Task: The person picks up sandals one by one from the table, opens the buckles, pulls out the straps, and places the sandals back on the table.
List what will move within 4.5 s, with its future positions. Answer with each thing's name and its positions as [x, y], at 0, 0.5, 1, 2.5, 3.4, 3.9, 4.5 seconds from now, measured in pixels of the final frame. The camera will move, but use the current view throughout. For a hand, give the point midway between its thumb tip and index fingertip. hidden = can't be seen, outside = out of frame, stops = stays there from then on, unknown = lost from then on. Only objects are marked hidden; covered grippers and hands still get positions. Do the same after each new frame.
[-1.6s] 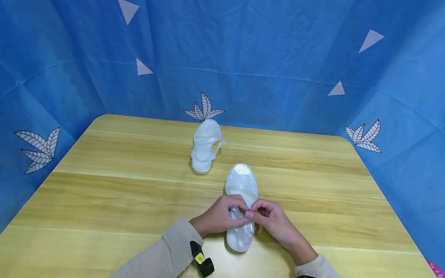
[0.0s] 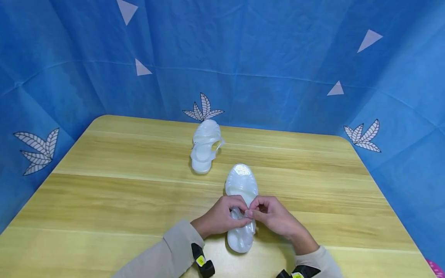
right hand: [249, 213] [246, 210] [252, 214] [256, 216] stops

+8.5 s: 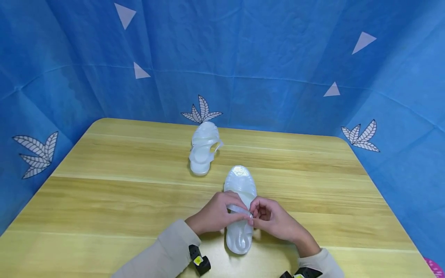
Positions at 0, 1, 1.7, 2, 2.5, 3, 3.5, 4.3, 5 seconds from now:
white translucent buckle sandal: [240, 207] [239, 208] [240, 208] [240, 208] [240, 208] [240, 198] [238, 183] [236, 164] [234, 155]
left hand: [251, 215] [250, 205] [228, 192] [231, 208] [233, 211] [232, 200] [230, 186] [228, 175] [227, 165]
right hand: [251, 218] [250, 217] [250, 219] [250, 220] [249, 220] [249, 209] [248, 192] [245, 170] [243, 161]

